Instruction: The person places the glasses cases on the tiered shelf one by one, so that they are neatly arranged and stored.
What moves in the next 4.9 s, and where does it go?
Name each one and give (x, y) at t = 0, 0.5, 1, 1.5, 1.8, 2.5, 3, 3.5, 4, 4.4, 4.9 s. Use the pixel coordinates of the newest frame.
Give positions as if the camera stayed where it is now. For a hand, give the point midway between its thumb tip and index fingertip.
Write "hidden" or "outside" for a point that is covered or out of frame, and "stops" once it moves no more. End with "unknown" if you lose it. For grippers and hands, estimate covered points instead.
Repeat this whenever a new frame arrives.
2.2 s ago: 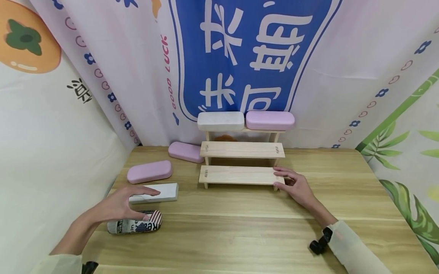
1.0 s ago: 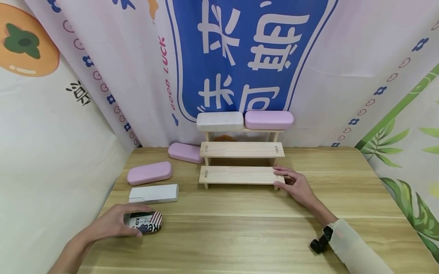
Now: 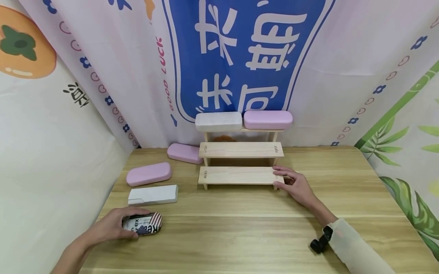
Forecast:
newspaper-print glasses case: (136, 225) (136, 224) (136, 225) (136, 223) (138, 222) (142, 215) (149, 206) (154, 199) (162, 194) (168, 189) (176, 184)
left hand: (140, 224) (140, 225) (140, 225) (140, 223) (142, 220) (144, 213) (150, 205) (155, 199) (163, 193) (169, 190) (177, 185)

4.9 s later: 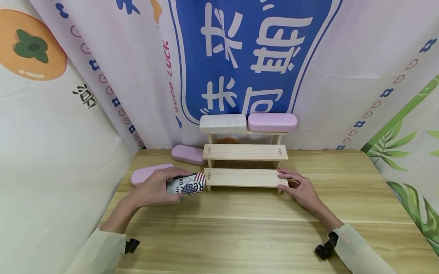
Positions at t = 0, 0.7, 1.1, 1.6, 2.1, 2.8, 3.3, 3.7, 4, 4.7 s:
newspaper-print glasses case: (180, 185) (192, 177) (198, 174) (207, 169) (214, 166) (225, 162) (232, 158) (237, 156) (242, 155) (253, 153)
left hand: (181, 186) (192, 177) (198, 173) (207, 170) (215, 167) (226, 162) (232, 159) (238, 156) (243, 154) (254, 152)

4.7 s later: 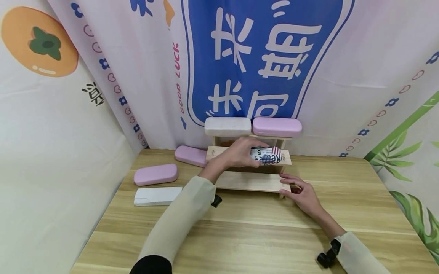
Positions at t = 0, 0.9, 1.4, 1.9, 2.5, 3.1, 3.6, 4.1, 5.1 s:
newspaper-print glasses case: (257, 156) (266, 155) (271, 155) (274, 155) stops
left hand: (258, 155) (266, 155) (271, 155) (273, 154) (276, 153) (275, 152) (273, 152) (267, 152) (249, 165)

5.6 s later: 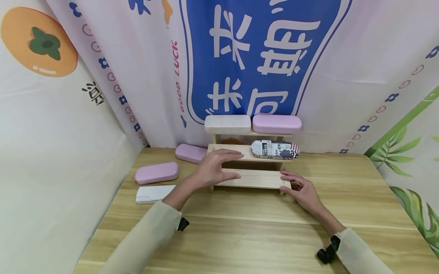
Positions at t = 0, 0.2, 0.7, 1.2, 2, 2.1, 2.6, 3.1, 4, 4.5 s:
left hand: (236, 167) (229, 169) (210, 175) (198, 178) (178, 183) (176, 184) (165, 190) (160, 193) stops

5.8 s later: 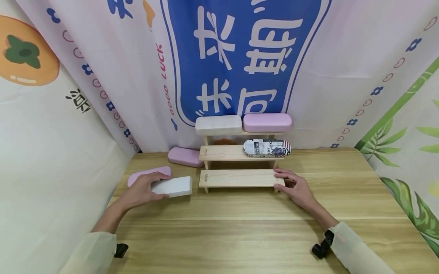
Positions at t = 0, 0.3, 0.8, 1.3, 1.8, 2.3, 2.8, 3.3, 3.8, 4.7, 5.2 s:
white rectangular glasses case: (167, 188) (170, 184) (180, 177) (190, 169) (195, 164) (203, 160) (208, 156) (212, 154) (216, 152) (218, 150) (219, 150)
left hand: (164, 188) (167, 184) (176, 176) (186, 169) (192, 164) (200, 160) (204, 156) (210, 154) (213, 152) (217, 150) (218, 149)

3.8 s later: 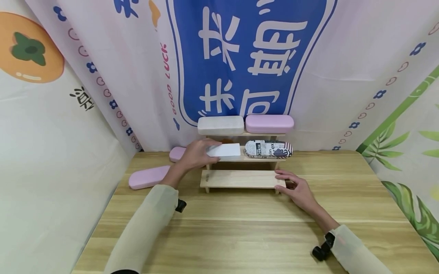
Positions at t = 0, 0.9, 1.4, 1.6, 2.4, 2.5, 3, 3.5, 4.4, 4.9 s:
left hand: (215, 152) (219, 151) (220, 150) (220, 149) (218, 150) (217, 150) (207, 154) (192, 158) (173, 163) (164, 167)

